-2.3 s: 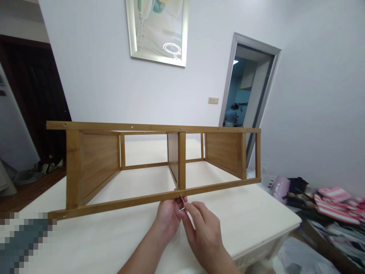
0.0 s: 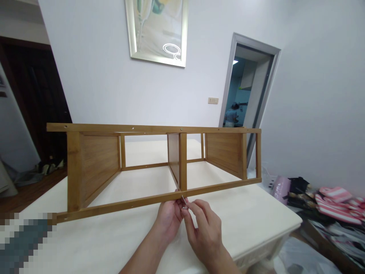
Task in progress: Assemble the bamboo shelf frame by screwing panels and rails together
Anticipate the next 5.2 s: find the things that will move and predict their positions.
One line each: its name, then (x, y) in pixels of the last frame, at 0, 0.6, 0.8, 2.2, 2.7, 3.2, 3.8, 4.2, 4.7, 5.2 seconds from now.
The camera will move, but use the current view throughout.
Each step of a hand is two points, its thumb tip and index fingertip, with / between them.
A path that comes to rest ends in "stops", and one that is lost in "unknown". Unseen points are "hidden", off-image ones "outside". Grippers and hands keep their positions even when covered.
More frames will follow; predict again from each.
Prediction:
right hand: (188, 210)/(185, 203) (185, 207)/(184, 213) (187, 205)/(187, 213) (194, 210)/(186, 201) (197, 210)/(185, 203) (192, 210)/(188, 209) stops

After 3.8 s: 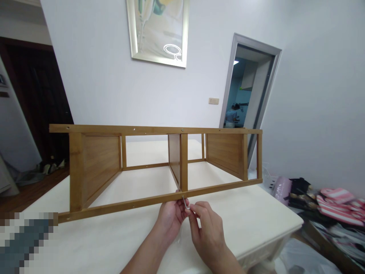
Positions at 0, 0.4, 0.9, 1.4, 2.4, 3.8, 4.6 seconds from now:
silver hex key: (186, 205) (188, 207) (187, 206) (188, 206) (187, 204) (192, 210) (190, 218)
right hand: (193, 211)/(189, 208) (192, 211)/(189, 209) (191, 211)/(190, 209) (192, 211)/(189, 207) (199, 212)/(188, 205) (203, 218)/(194, 209) (200, 222)/(193, 224)

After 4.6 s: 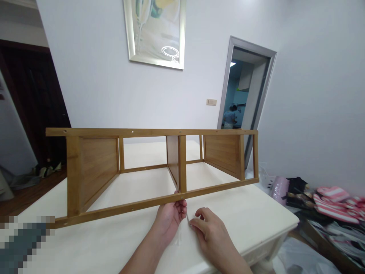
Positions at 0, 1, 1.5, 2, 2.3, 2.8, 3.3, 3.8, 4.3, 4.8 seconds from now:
bamboo shelf frame: (175, 164) (175, 165) (174, 165) (174, 167) (175, 170) (176, 172) (177, 169) (182, 166) stops
left hand: (181, 191)/(181, 197) (180, 193)/(180, 196) (180, 191)/(180, 196) (160, 203)/(160, 209) (134, 215)/(133, 207) (135, 218)/(137, 222) (140, 211)/(142, 218) (150, 206)/(153, 211) (149, 208)/(154, 204) (149, 206)/(153, 210)
right hand: (198, 223)/(191, 225) (200, 212)/(197, 205) (198, 194)/(196, 186) (198, 196)/(194, 192) (199, 200)/(196, 201) (202, 203)/(197, 206) (206, 204)/(195, 200) (202, 203)/(193, 201) (177, 225)/(169, 227) (164, 241)/(162, 239)

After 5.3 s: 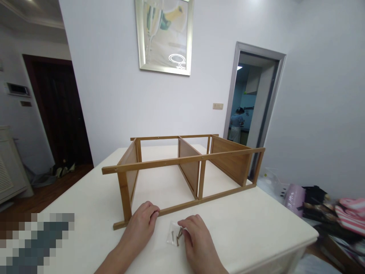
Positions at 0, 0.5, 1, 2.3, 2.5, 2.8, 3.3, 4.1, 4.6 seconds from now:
left hand: (156, 210)/(160, 213) (156, 210)/(160, 214) (156, 210)/(160, 213) (156, 211)/(161, 214) (156, 211)/(161, 214) (156, 209)/(159, 214) (131, 195)/(120, 190) (138, 193)/(133, 189) (136, 192)/(131, 190)
right hand: (190, 229)/(178, 226) (186, 235)/(177, 236) (187, 236)/(176, 238) (185, 224)/(178, 226) (184, 224)/(179, 229) (183, 224)/(179, 230) (181, 225)/(179, 229) (183, 221)/(179, 224) (185, 223)/(181, 225)

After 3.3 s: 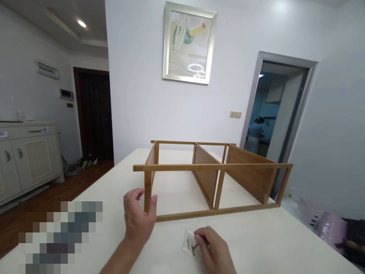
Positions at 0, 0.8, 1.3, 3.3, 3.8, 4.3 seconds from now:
left hand: (154, 194)/(145, 189) (158, 194)/(154, 190) (156, 193)/(151, 190) (151, 175)/(163, 163) (159, 184)/(161, 166) (160, 183)/(161, 168)

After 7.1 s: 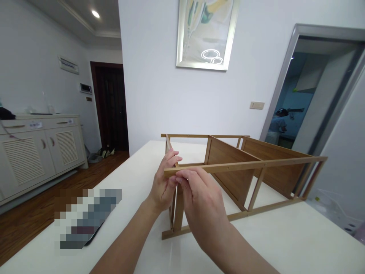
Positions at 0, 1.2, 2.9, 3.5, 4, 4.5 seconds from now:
bamboo shelf frame: (230, 175) (236, 173) (251, 176) (251, 170) (250, 174) (246, 173)
left hand: (175, 176)/(183, 160) (175, 174)/(182, 158) (179, 179)/(172, 167) (183, 177)/(183, 174) (179, 178)/(178, 165) (180, 175)/(179, 175)
right hand: (183, 176)/(174, 177) (180, 175)/(180, 180) unknown

